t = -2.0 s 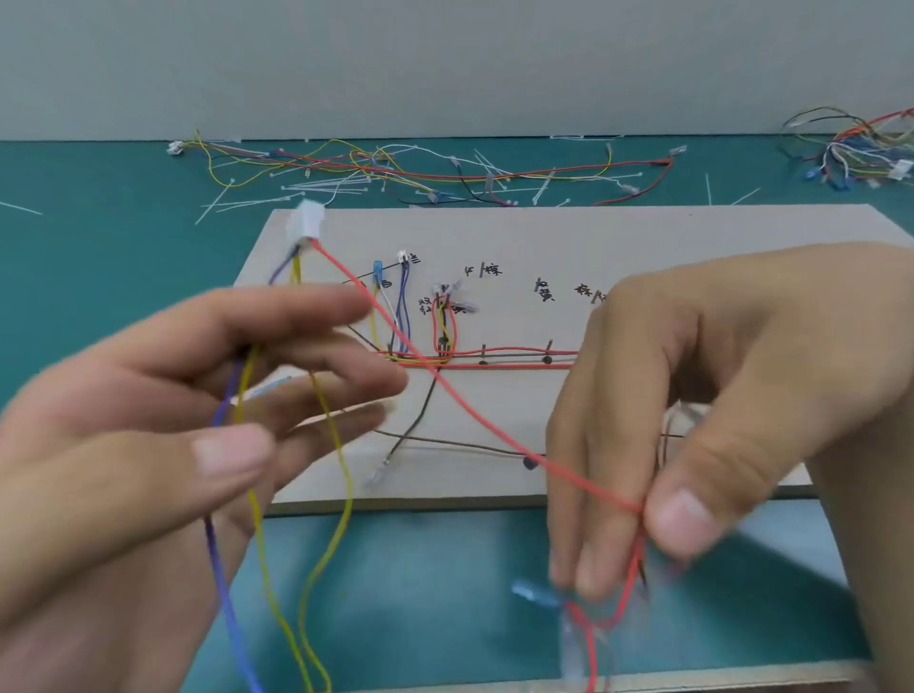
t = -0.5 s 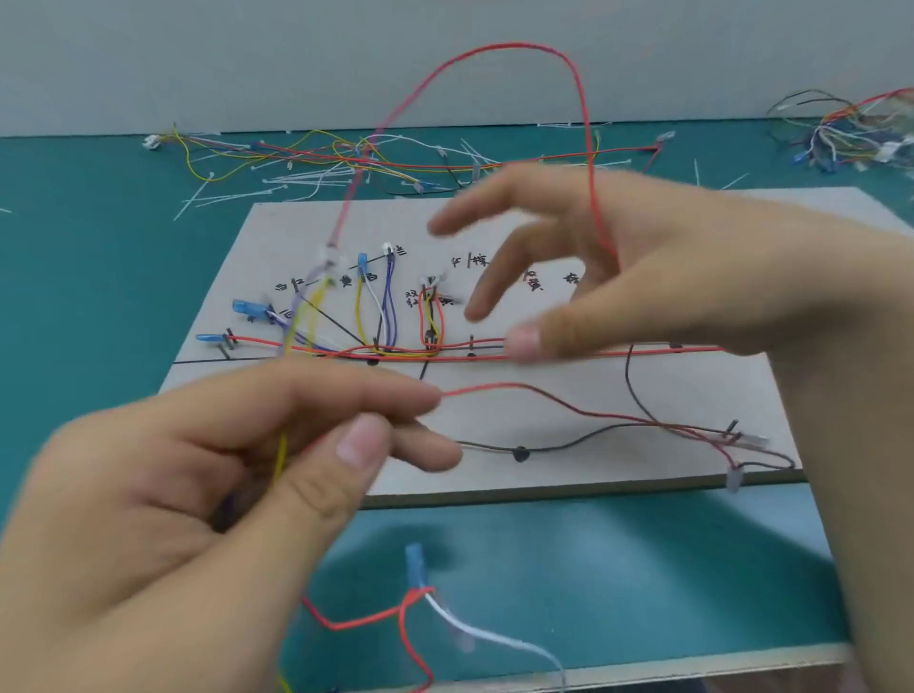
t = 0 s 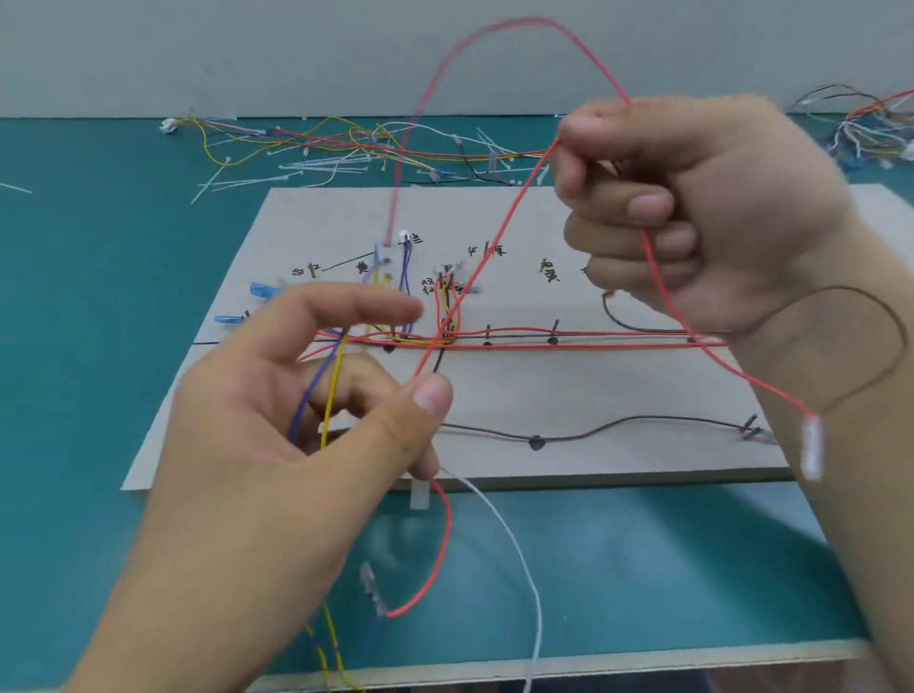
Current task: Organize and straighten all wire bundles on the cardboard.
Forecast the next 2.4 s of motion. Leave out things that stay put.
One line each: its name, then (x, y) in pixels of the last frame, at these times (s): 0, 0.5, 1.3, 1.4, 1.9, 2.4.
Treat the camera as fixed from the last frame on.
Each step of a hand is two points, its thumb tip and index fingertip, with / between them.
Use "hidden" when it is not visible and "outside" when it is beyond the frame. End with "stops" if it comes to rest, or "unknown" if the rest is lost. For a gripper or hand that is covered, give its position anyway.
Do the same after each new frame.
multicolored wire harness with white connector: (436, 343) (478, 360) (467, 381) (470, 380) (494, 386) (485, 396)
left hand: (424, 366)/(418, 378) (479, 428)/(495, 342) (483, 396)/(457, 316) (482, 394)/(459, 321) (505, 397)/(490, 312) (471, 394)/(492, 333)
right hand: (584, 136)/(587, 182) (633, 108)/(645, 135) (518, 259)/(492, 301) (515, 326)/(485, 337) (516, 402)/(524, 385) (548, 320)/(552, 310)

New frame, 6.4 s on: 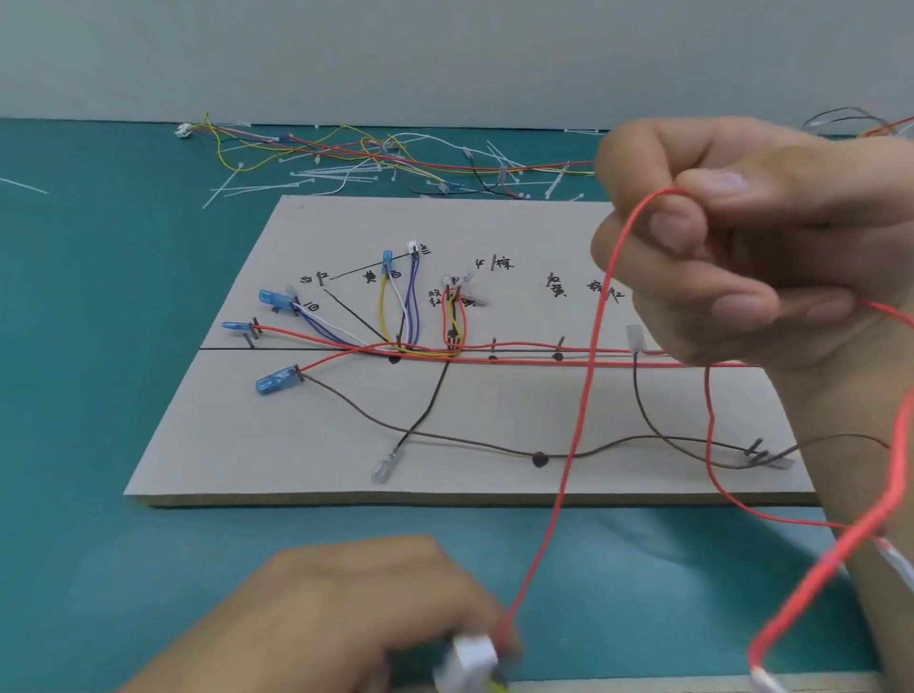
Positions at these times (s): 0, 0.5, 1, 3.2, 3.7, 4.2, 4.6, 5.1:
multicolored wire harness with white connector: hidden hidden (437, 378) (598, 379) (570, 384) (530, 383) (455, 329) (440, 309)

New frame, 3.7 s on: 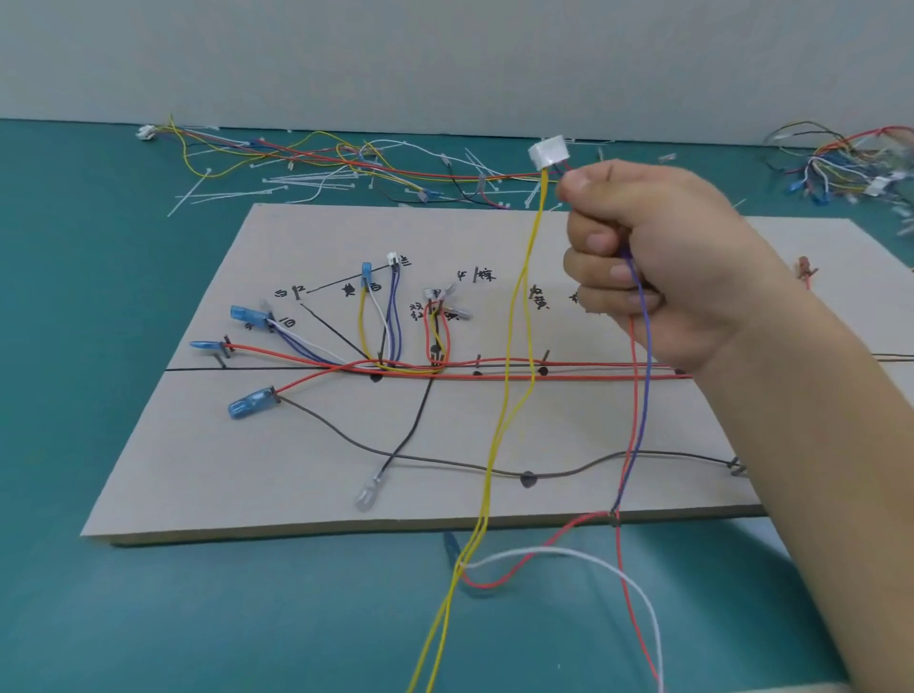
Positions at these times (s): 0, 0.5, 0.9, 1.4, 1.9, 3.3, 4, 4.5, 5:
multicolored wire harness with white connector: (557, 400) (518, 402) (441, 349) (425, 328) (392, 389) (407, 377) (400, 381) (393, 390) (394, 395)
right hand: (565, 191)/(583, 205) (492, 267)/(490, 273) (444, 326)/(457, 328) (483, 378)/(488, 367) (453, 479)/(486, 405) (510, 300)/(516, 301) (504, 296)/(504, 314) (529, 337)/(545, 357) (523, 337)/(544, 356)

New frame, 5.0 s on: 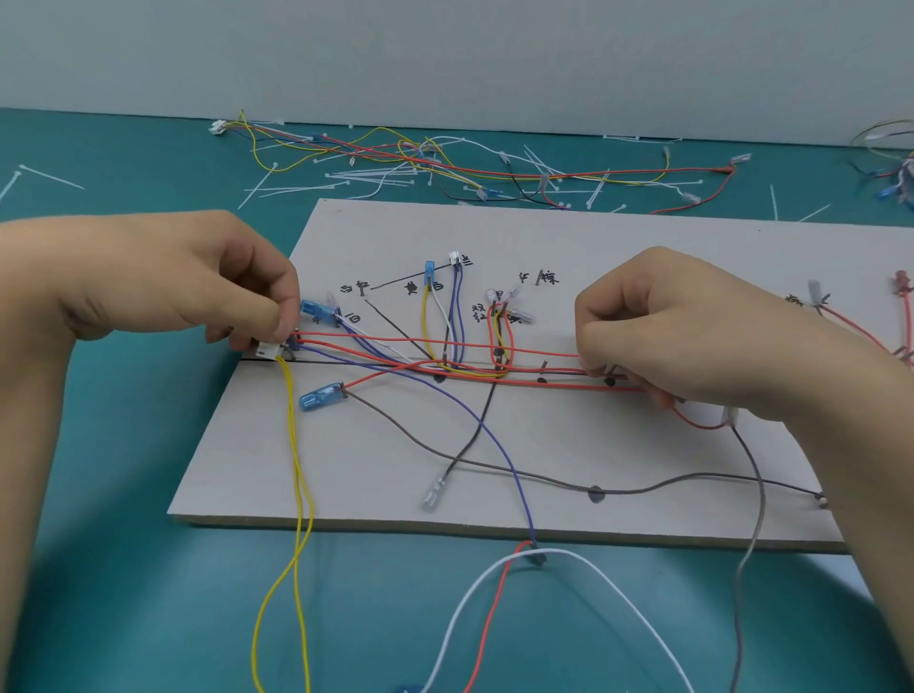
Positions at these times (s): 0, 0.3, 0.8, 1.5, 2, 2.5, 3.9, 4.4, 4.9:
left hand: (273, 328)/(274, 331) (276, 323)/(277, 323) (269, 340)/(279, 328) (311, 316)/(334, 295) (424, 338)/(429, 342) (426, 345)/(421, 351) (463, 365)/(457, 360) (484, 368)/(495, 367) (496, 367)/(495, 367)
right hand: (593, 345)/(615, 367) (590, 345)/(612, 367) (590, 343)/(605, 367) (586, 326)/(601, 341) (586, 361)/(602, 372) (588, 359)/(603, 373) (588, 351)/(606, 346) (580, 353)/(601, 355) (607, 345)/(617, 356)

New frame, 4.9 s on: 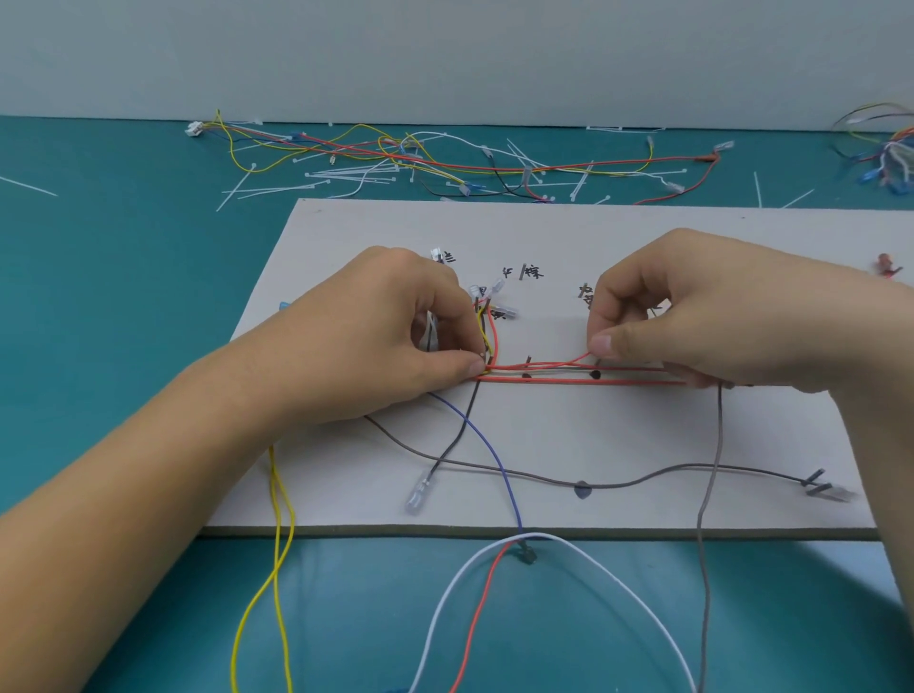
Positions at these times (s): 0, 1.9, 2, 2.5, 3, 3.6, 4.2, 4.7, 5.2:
multicolored wire harness with white connector: (454, 404) (472, 372) (472, 372) (471, 370) (559, 366) (547, 368) (578, 371) stops
right hand: (591, 338)/(601, 349) (618, 330)/(613, 349) (618, 332)/(614, 349) (645, 363)/(640, 369) (636, 366)/(660, 361) (654, 367)/(690, 360) (691, 341)/(700, 342) (696, 331)/(698, 346) (659, 282)/(684, 325)

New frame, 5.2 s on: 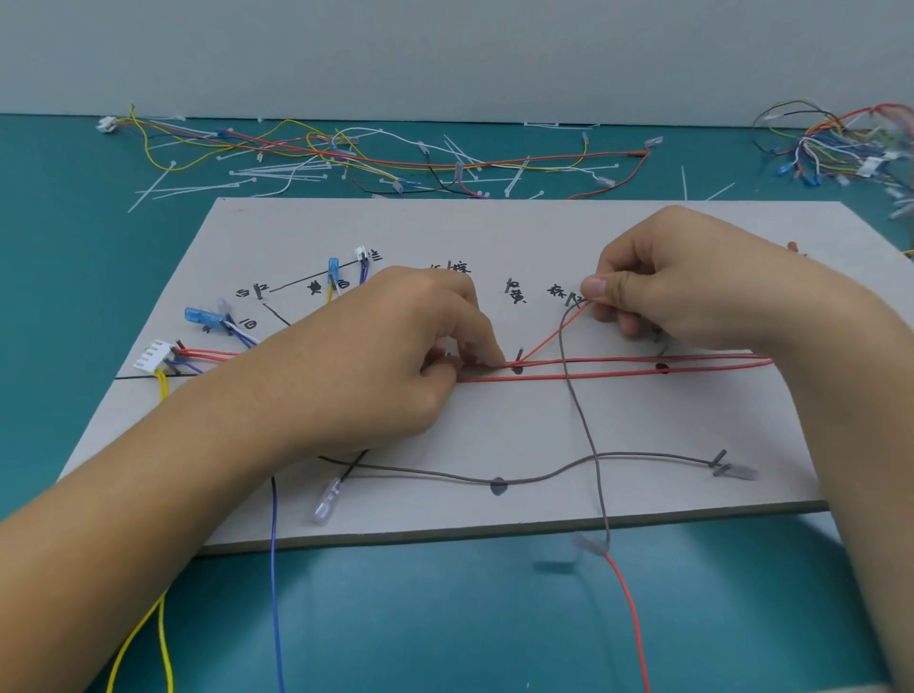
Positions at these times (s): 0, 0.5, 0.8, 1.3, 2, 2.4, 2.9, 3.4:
multicolored wire harness with white connector: (507, 366) (508, 365) (507, 365) (510, 363) (508, 363) (553, 331) (558, 409) (460, 359)
left hand: (440, 355)/(506, 368) (444, 357)/(502, 368) (441, 355)/(503, 367) (443, 356)/(502, 368) (444, 359)/(504, 368) (445, 373)/(587, 369) (543, 404)/(553, 414) (458, 305)/(480, 301)
right hand: (581, 274)/(607, 317) (576, 263)/(595, 308) (571, 263)/(593, 310) (578, 263)/(592, 304) (569, 265)/(575, 306) (570, 263)/(589, 309) (566, 262)/(584, 307) (578, 265)/(593, 312)

